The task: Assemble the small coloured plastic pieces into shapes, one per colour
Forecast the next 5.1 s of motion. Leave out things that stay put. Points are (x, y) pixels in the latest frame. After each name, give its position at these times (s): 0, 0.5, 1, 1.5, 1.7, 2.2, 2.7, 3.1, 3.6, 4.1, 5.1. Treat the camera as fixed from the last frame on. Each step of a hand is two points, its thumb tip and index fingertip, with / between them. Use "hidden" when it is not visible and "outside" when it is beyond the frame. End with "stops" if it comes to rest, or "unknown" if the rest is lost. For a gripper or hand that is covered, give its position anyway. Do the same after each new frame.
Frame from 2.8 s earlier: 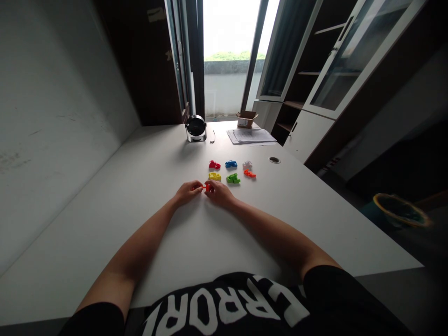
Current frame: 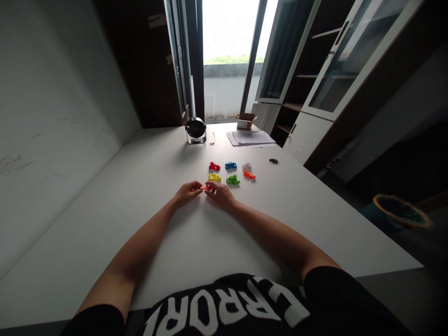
orange plastic piece assembly: (204, 189) (206, 188) (204, 189) (205, 189) (205, 188) (205, 189) (205, 189) (205, 190) (204, 190) (203, 188) (192, 187)
small orange plastic piece: hidden hidden hidden hidden hidden hidden hidden hidden (208, 190) (208, 189) (248, 173)
left hand: (203, 191)/(203, 190) (203, 190)/(204, 190) (203, 191)/(203, 189) (203, 190)/(203, 190) (203, 190)/(202, 188) (203, 190)/(203, 189) (203, 191)/(205, 189) (203, 191)/(204, 188) (203, 191)/(203, 188) (202, 191)/(203, 188) (193, 189)/(196, 186)
right hand: (206, 191)/(205, 185) (207, 193)/(205, 185) (206, 191)/(206, 188) (206, 191)/(205, 186) (206, 191)/(205, 186) (206, 192)/(205, 188) (207, 192)/(205, 188) (208, 191)/(206, 182) (207, 191)/(206, 187) (207, 192)/(206, 188) (248, 174)/(250, 171)

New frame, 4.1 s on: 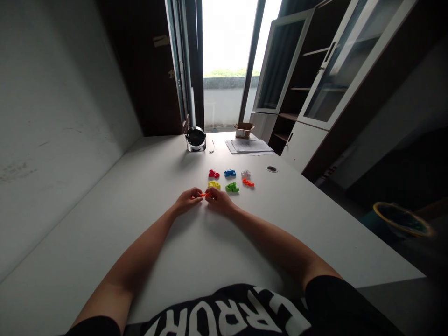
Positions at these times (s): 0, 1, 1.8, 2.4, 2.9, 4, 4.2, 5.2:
orange plastic piece assembly: (202, 195) (192, 194) (198, 194) (203, 195) stops
small orange plastic piece: (207, 196) (247, 180) (246, 180) hidden hidden hidden hidden hidden
left hand: (202, 199)/(203, 195) (192, 196)/(196, 193) (197, 196)/(198, 194) (203, 197)/(204, 196) stops
right hand: (207, 199)/(206, 195) (246, 181)/(248, 178) (216, 190)/(214, 190) (206, 197)/(208, 198) stops

